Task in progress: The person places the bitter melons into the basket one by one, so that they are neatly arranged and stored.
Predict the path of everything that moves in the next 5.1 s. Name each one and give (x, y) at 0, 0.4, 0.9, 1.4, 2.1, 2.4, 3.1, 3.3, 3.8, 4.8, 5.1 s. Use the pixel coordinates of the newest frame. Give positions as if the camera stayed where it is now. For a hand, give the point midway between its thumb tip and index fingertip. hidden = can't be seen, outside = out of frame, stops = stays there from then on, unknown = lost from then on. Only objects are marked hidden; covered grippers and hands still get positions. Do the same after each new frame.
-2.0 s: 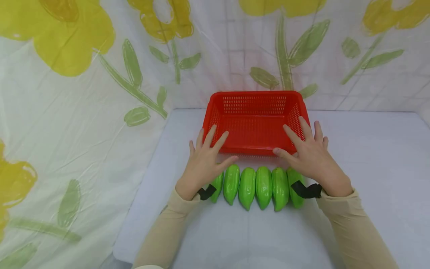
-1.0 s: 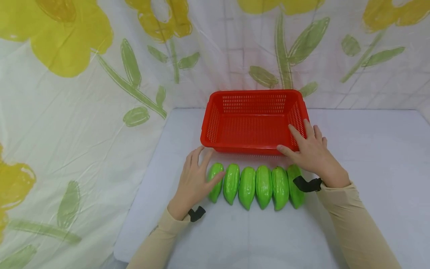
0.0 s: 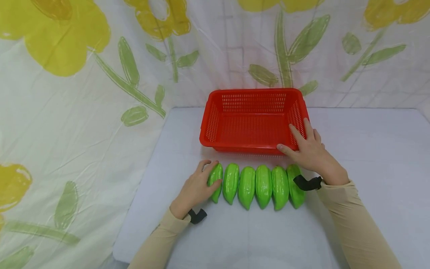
green bitter melon: (216, 182) (216, 182) (215, 180) (216, 173) (218, 148) (220, 136) (221, 122) (222, 119) (226, 117) (225, 124) (226, 125)
left hand: (216, 171) (218, 171) (216, 169) (217, 162) (219, 137) (221, 125) (222, 111) (224, 108) (229, 106) (226, 118) (227, 119)

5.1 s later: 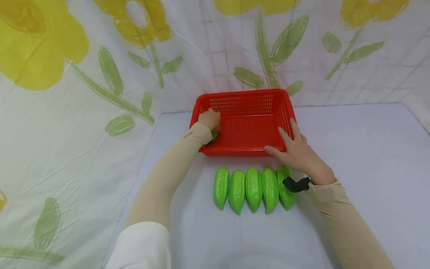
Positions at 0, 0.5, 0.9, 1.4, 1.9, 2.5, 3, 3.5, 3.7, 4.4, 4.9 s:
left hand: (216, 122) (217, 122) (218, 121) (221, 116) (220, 112) (221, 114) (222, 120) (220, 135) (220, 142) (221, 166) (222, 174)

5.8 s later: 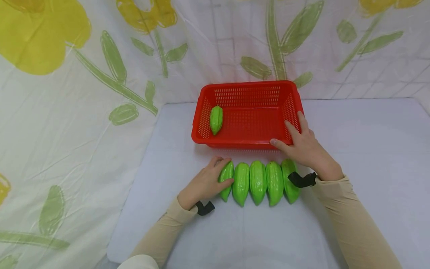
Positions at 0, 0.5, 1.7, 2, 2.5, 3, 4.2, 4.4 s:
green bitter melon: (226, 181) (226, 180) (220, 173) (221, 166) (225, 152) (231, 139) (237, 120) (238, 116)
left hand: (229, 170) (228, 170) (224, 162) (225, 155) (229, 140) (236, 128) (241, 107) (242, 104)

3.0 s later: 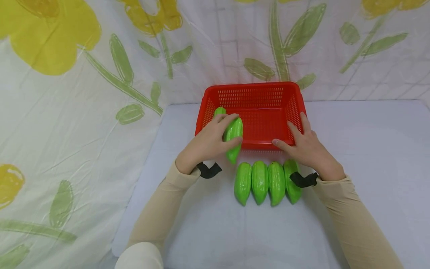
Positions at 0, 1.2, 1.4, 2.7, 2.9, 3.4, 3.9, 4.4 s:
green bitter melon: (233, 139) (240, 120) (241, 116) (239, 110) (238, 111) (235, 117) (233, 119) (234, 120)
left hand: (238, 128) (243, 108) (245, 105) (241, 101) (240, 102) (238, 107) (236, 110) (237, 113)

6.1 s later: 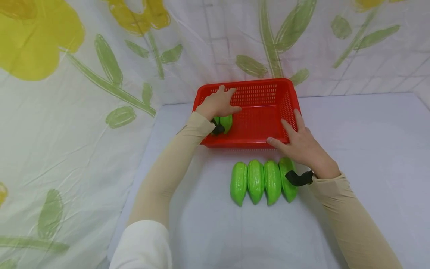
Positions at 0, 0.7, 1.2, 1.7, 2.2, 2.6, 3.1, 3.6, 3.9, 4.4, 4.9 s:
green bitter melon: (239, 183) (239, 183) (239, 183) (239, 183) (239, 183) (239, 183) (239, 183) (239, 183) (239, 183) (240, 180) (239, 171)
left hand: (236, 99) (242, 105) (240, 121) (239, 144) (240, 164) (243, 170) (244, 173) (244, 173) (243, 173) (244, 169) (244, 162)

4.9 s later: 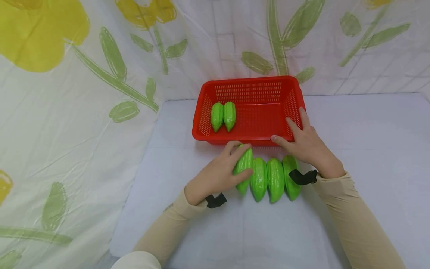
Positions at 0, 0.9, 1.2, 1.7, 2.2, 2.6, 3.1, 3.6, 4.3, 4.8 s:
green bitter melon: (243, 169) (246, 140) (248, 132) (247, 122) (244, 115) (241, 111) (242, 108) (243, 108) (243, 114) (242, 117)
left hand: (249, 159) (250, 127) (252, 119) (252, 109) (248, 102) (244, 98) (245, 95) (246, 97) (246, 102) (248, 108)

